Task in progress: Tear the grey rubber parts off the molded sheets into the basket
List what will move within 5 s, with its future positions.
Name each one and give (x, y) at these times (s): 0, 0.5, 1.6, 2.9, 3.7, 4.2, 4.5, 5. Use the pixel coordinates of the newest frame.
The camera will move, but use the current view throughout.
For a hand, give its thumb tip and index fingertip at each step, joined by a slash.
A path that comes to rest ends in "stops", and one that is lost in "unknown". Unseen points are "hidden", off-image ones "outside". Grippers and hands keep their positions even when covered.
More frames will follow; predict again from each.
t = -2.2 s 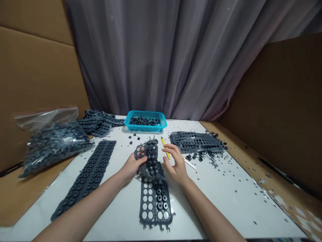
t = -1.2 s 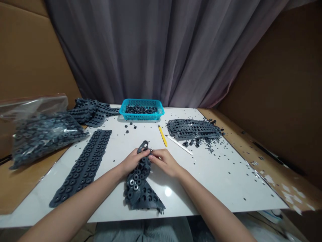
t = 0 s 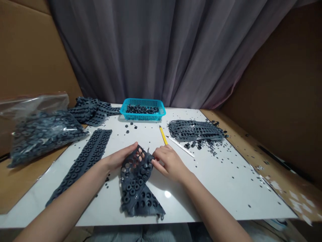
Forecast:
grey perforated rubber sheet, partly stripped of rings: (138, 185) (137, 191) (137, 134) (137, 122) (132, 123) (132, 125) (131, 122) (133, 122)
left hand: (139, 142)/(142, 155) (153, 164)/(146, 173) (134, 88)/(133, 99) (142, 94)/(141, 98) (145, 95)/(143, 102) (134, 91)/(134, 97) (138, 92)/(137, 98) (137, 91)/(136, 96)
right hand: (152, 161)/(157, 163) (151, 168)/(155, 172) (165, 89)/(164, 102) (152, 99)/(156, 100) (140, 100)/(149, 110) (149, 90)/(147, 102) (138, 99)/(144, 104) (140, 94)/(145, 104)

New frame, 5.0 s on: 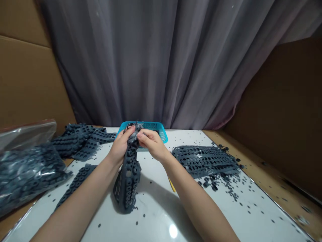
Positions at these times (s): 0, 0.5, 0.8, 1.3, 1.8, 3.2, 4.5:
grey perforated rubber sheet, partly stripped of rings: (129, 171) (130, 166) (129, 164) (131, 159) (145, 163) (156, 158) (146, 165)
left hand: (136, 125)/(134, 131) (134, 127)/(134, 135) (132, 124)/(133, 131) (129, 124)/(122, 120) (145, 139)/(137, 149) (124, 120)/(127, 135) (147, 146)/(133, 156)
right hand: (140, 132)/(145, 142) (150, 133)/(150, 130) (146, 131)/(142, 139) (139, 132)/(139, 136) (143, 143)/(146, 149) (156, 133)/(156, 131) (145, 145)/(152, 151)

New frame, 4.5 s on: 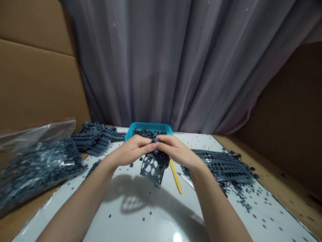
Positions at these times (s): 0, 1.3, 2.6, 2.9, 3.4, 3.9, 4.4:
grey perforated rubber sheet, partly stripped of rings: (155, 162) (152, 155) (155, 163) (163, 163) (170, 146) (164, 165) (168, 165)
small grey rubber ring: hidden hidden hidden hidden (139, 133) (149, 143) (152, 145)
left hand: (156, 145)/(143, 154) (126, 117)/(126, 128) (147, 126)/(142, 144) (145, 124)/(144, 144) (141, 121)/(142, 138) (151, 130)/(150, 152) (154, 132)/(152, 152)
right hand: (155, 144)/(161, 150) (157, 135)/(157, 139) (162, 135)/(165, 142) (165, 132)/(166, 139) (180, 130)/(177, 123) (160, 142)/(152, 142) (158, 144)/(154, 145)

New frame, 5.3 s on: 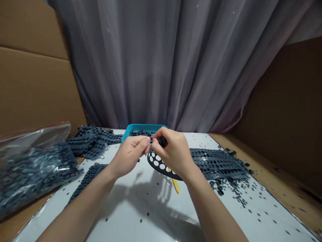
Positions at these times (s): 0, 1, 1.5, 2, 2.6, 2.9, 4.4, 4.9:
grey perforated rubber sheet, partly stripped of rings: (161, 163) (158, 168) (158, 169) (158, 169) (159, 169) (159, 171) (160, 163) (159, 164)
small grey rubber ring: (151, 141) (147, 140) (148, 143) (148, 145) (149, 142) hidden (148, 145) (145, 150)
left hand: (148, 137)/(142, 155) (145, 134)/(143, 154) (145, 136)/(141, 155) (151, 146)/(146, 154) (148, 141)/(139, 154) (146, 141)/(138, 153) (146, 142)/(140, 156) (147, 145)/(137, 160)
right hand: (157, 137)/(156, 139) (153, 143)/(149, 144) (149, 143)/(148, 144) (153, 144)/(152, 146) (153, 144)/(150, 145) (151, 145)/(149, 147) (159, 142)/(159, 146) (151, 151)/(144, 143)

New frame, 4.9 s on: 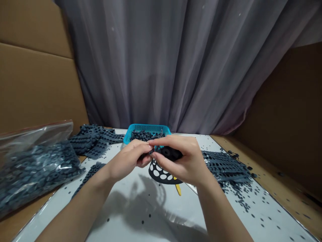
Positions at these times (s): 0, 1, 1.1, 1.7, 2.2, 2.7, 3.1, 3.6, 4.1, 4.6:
grey perforated rubber sheet, partly stripped of rings: (165, 167) (163, 172) (163, 173) (161, 169) (162, 166) (160, 167) (161, 168) (160, 172) (160, 168) (160, 166)
small grey rubber ring: (150, 152) (152, 146) (152, 146) (153, 143) (153, 146) (152, 147) (151, 149) (150, 151) (150, 147) (151, 146)
left hand: (151, 146)/(142, 162) (148, 134)/(142, 160) (149, 136)/(143, 160) (155, 145)/(149, 154) (151, 146)/(142, 157) (149, 147)/(142, 155) (148, 150)/(141, 154) (147, 152)/(139, 154) (147, 148)/(138, 152) (148, 147)/(141, 154)
right hand: (157, 153)/(150, 145) (154, 149)/(156, 149) (154, 149)/(155, 149) (158, 145)/(156, 147) (157, 148)/(156, 151) (156, 148)/(155, 152) (156, 151)/(155, 155) (153, 153)/(153, 157) (155, 151)/(152, 153) (155, 150)/(153, 151)

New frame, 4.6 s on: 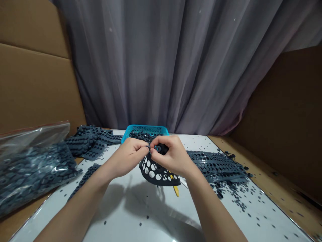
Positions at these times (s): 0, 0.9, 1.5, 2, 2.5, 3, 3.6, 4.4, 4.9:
grey perforated rubber sheet, partly stripped of rings: (157, 167) (160, 160) (154, 159) (154, 147) (144, 160) (139, 173) (133, 154) (145, 169) (140, 153)
left hand: (146, 148)/(138, 155) (129, 138)/(134, 135) (138, 141)/(139, 134) (137, 133)/(156, 147) (148, 136)/(143, 143) unknown
right hand: (153, 151)/(150, 152) (162, 147)/(156, 148) (159, 148)/(153, 143) (163, 134)/(162, 131) (157, 145)/(163, 137) (149, 149)/(158, 165) (164, 134)/(164, 144) (153, 149)/(162, 162) (160, 137)/(164, 148)

